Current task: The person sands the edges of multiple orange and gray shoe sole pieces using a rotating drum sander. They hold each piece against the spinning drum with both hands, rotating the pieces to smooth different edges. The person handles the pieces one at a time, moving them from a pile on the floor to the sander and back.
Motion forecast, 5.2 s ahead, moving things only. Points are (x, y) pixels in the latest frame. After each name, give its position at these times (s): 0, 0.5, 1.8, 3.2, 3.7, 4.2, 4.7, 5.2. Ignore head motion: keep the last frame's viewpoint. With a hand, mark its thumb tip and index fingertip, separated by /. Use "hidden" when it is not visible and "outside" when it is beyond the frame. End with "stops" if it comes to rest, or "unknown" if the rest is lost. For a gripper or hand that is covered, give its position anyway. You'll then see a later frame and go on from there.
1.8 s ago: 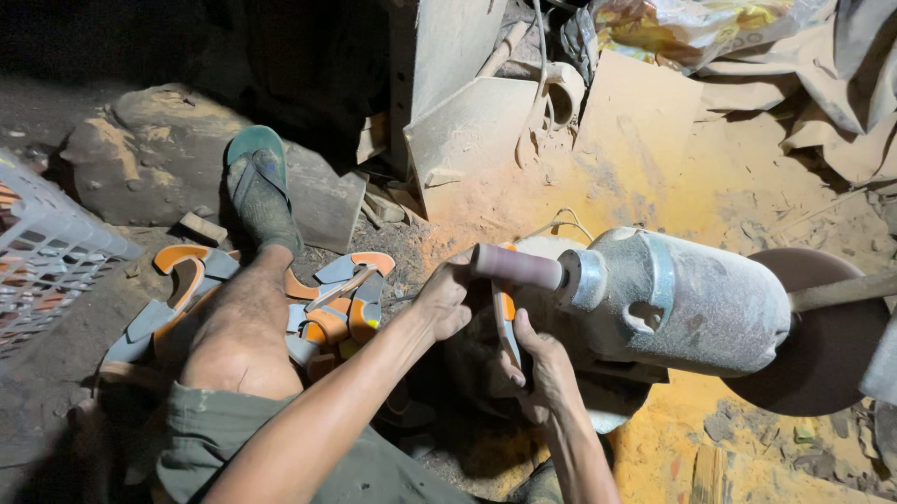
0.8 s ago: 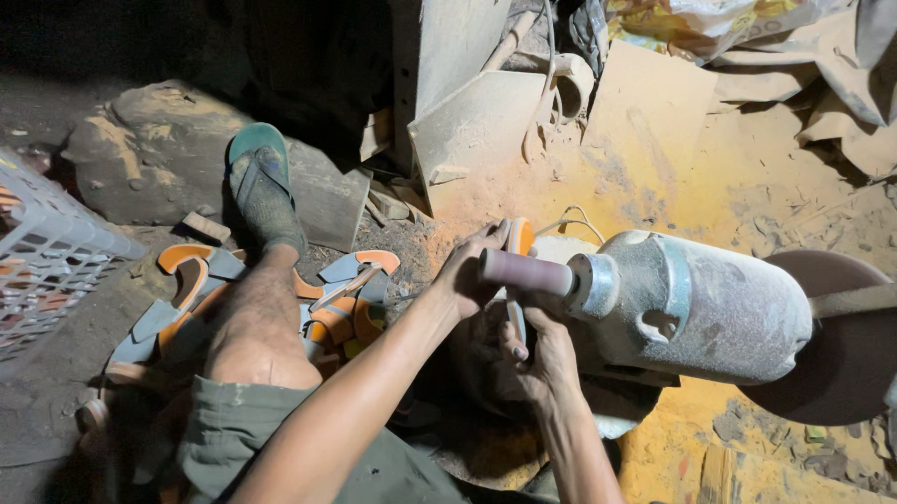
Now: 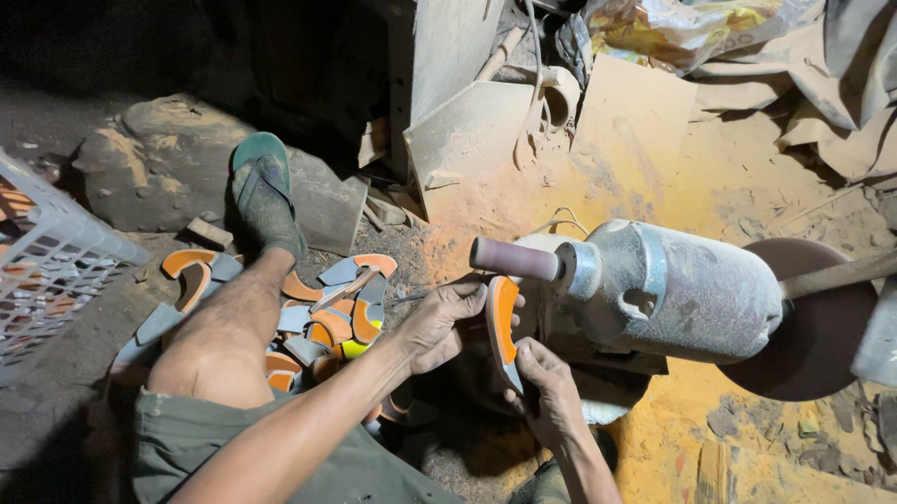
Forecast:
curved orange and gray sole piece: (502, 330) (498, 333) (495, 313) (485, 339) (482, 325) (484, 319) (483, 329) (482, 335)
left hand: (485, 289)/(509, 294) (481, 286)/(504, 287) (476, 247)/(495, 255) (480, 290)/(490, 313) (481, 287)/(486, 301) (475, 290)/(496, 282) (479, 294)/(489, 304) (485, 279)/(491, 310)
right hand: (524, 344)/(511, 363) (517, 343)/(497, 359) (510, 314)/(493, 331) (502, 313)/(475, 333) (503, 299)/(478, 308) (495, 305)/(481, 308) (504, 299)/(477, 310) (499, 310)/(472, 315)

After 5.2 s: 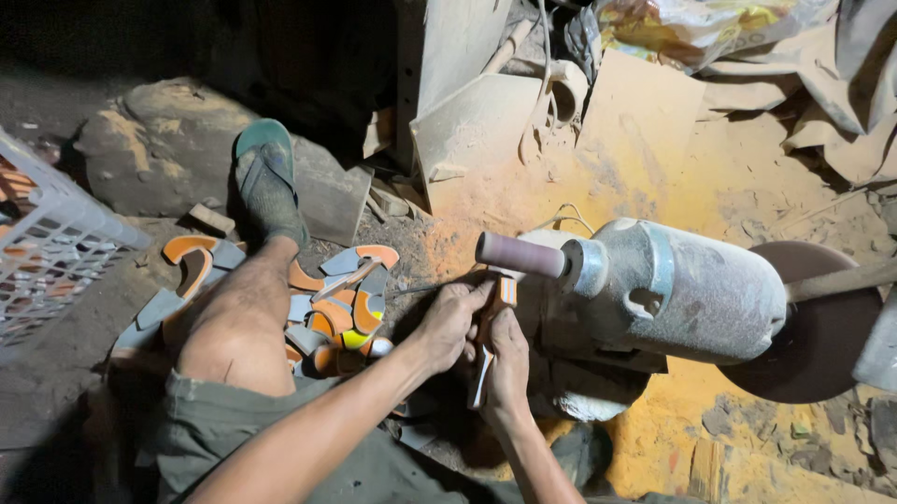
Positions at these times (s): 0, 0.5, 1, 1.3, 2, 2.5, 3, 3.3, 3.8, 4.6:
curved orange and gray sole piece: (489, 333) (507, 268) (522, 239) (523, 238) (516, 250) (508, 268) (507, 287) (496, 313) (499, 293) (496, 294)
left hand: (494, 276)/(499, 307) (484, 276)/(500, 265) (502, 249)/(513, 242) (500, 248)/(511, 235) (488, 276)/(504, 270) (497, 254)/(506, 248) (492, 283)/(509, 271) (489, 299)/(501, 321) (482, 285)/(489, 281) (478, 291)/(489, 275)
right hand: (507, 308)/(479, 313) (475, 304)/(476, 317) (493, 289)/(493, 307) (497, 295)/(495, 313) (485, 305)/(482, 314) (488, 302)/(511, 311) (490, 309)/(510, 323) (485, 349)/(507, 358) (504, 317)/(504, 314) (501, 320)/(497, 318)

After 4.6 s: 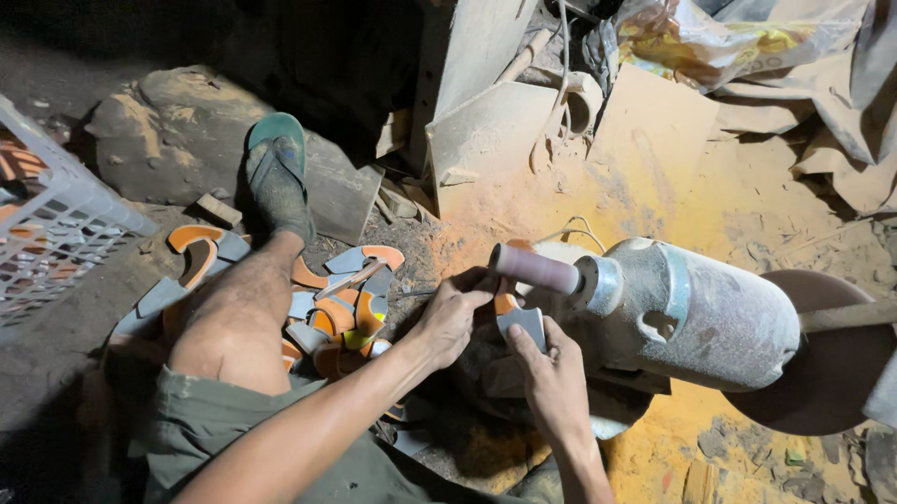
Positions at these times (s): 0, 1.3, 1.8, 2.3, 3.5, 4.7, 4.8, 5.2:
curved orange and gray sole piece: (507, 300) (523, 278) (499, 320) (498, 319) (505, 311) (511, 278) (512, 281) (512, 300)
left hand: (488, 295)/(501, 280) (508, 255)/(516, 255) (479, 299)/(487, 304) (496, 231)/(510, 246) (511, 236)/(519, 249) (503, 199)/(519, 211) (508, 205)/(518, 216) (511, 225)/(513, 234)
right hand: (512, 327)/(507, 324) (516, 298)/(510, 304) (514, 350)/(506, 349) (516, 329)/(488, 329) (515, 330)/(496, 321) (527, 294)/(509, 297) (524, 297)/(507, 299) (516, 315)/(499, 302)

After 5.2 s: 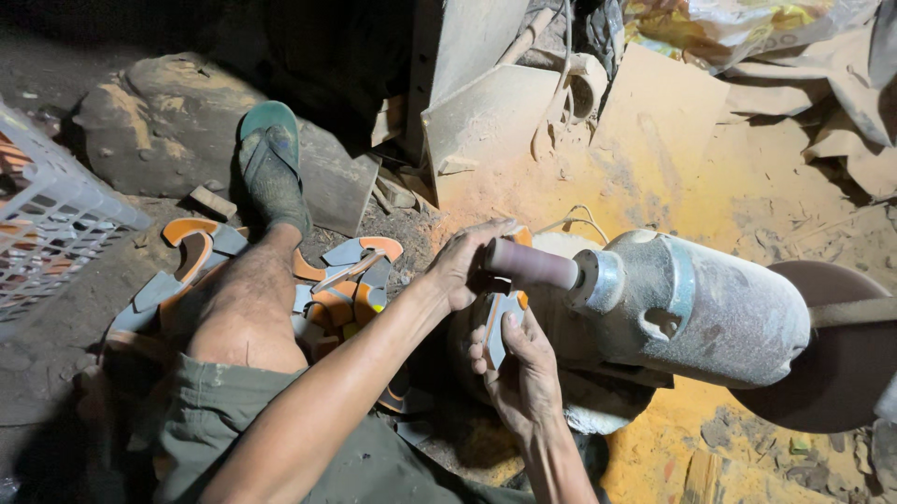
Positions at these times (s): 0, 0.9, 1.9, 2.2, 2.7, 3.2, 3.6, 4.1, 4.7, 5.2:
curved orange and gray sole piece: (510, 300) (511, 315) (507, 302) (507, 270) (501, 315) (493, 332) (496, 320) (489, 329) (524, 245) (531, 237)
left hand: (508, 221)/(511, 230) (507, 254)/(514, 262) (515, 224)/(527, 242) (507, 187)/(520, 199) (508, 245)/(516, 251) (490, 292)/(506, 298) (501, 267)/(517, 264) (497, 290)/(511, 283) (498, 258)/(505, 259) (507, 247)/(518, 242)
right hand: (514, 315)/(497, 301) (509, 330)/(492, 321) (509, 315)/(492, 309) (519, 291)/(505, 296) (507, 334)/(493, 324) (512, 307)/(478, 344) (508, 297)/(484, 323) (521, 322)/(471, 340) (475, 297)/(482, 308) (483, 286)/(483, 299)

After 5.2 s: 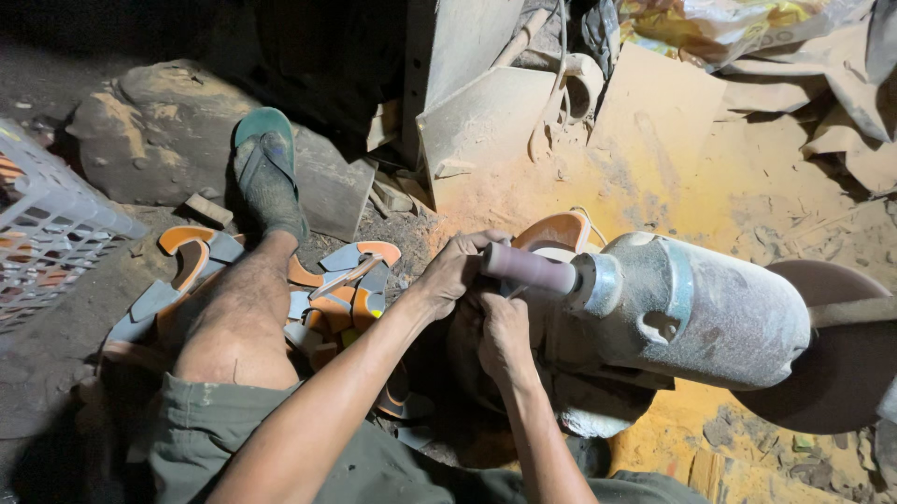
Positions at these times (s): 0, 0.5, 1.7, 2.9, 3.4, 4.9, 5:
curved orange and gray sole piece: (527, 245) (526, 250) (512, 254) (491, 317) (504, 306) (509, 316) (509, 316)
left hand: (503, 256)/(514, 251) (502, 267)/(513, 262) (501, 270)/(511, 270) (460, 293)/(481, 260) (484, 246)/(509, 254) (499, 296)/(515, 305) (498, 295)/(518, 303)
right hand: (480, 294)/(480, 307) (476, 300)/(482, 314) (504, 306)/(506, 324) (478, 341)/(481, 352) (477, 316)/(479, 335) (479, 328)/(483, 354) (480, 330)/(485, 357)

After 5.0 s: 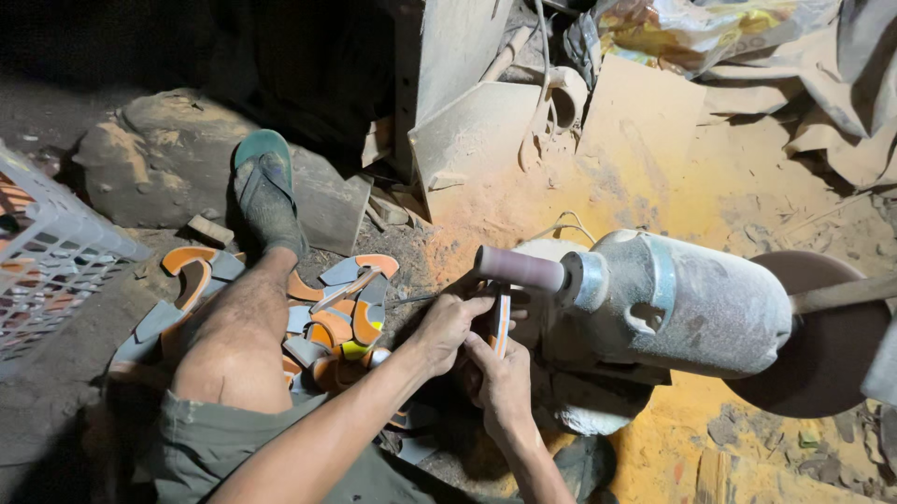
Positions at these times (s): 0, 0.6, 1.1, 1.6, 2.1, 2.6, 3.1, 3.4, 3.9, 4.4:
curved orange and gray sole piece: (500, 322) (502, 299) (506, 298) (500, 341) (508, 296) (507, 322) (492, 327) (490, 297) (493, 334) (482, 349)
left hand: (488, 302)/(509, 310) (494, 268)/(506, 257) (494, 276)/(510, 261) (491, 317)/(505, 319) (496, 265)/(510, 258) (495, 297)/(511, 305) (492, 286)/(497, 277) (492, 259)/(497, 242) (488, 299)/(498, 282) (474, 305)/(491, 298)
right hand: (473, 337)/(478, 362) (477, 315)/(480, 336) (480, 316)/(481, 336) (468, 363)/(478, 388) (489, 313)/(494, 336) (490, 346)/(494, 359) (470, 326)/(470, 338) (475, 302)/(480, 313) (471, 333)/(471, 355) (501, 319)/(477, 336)

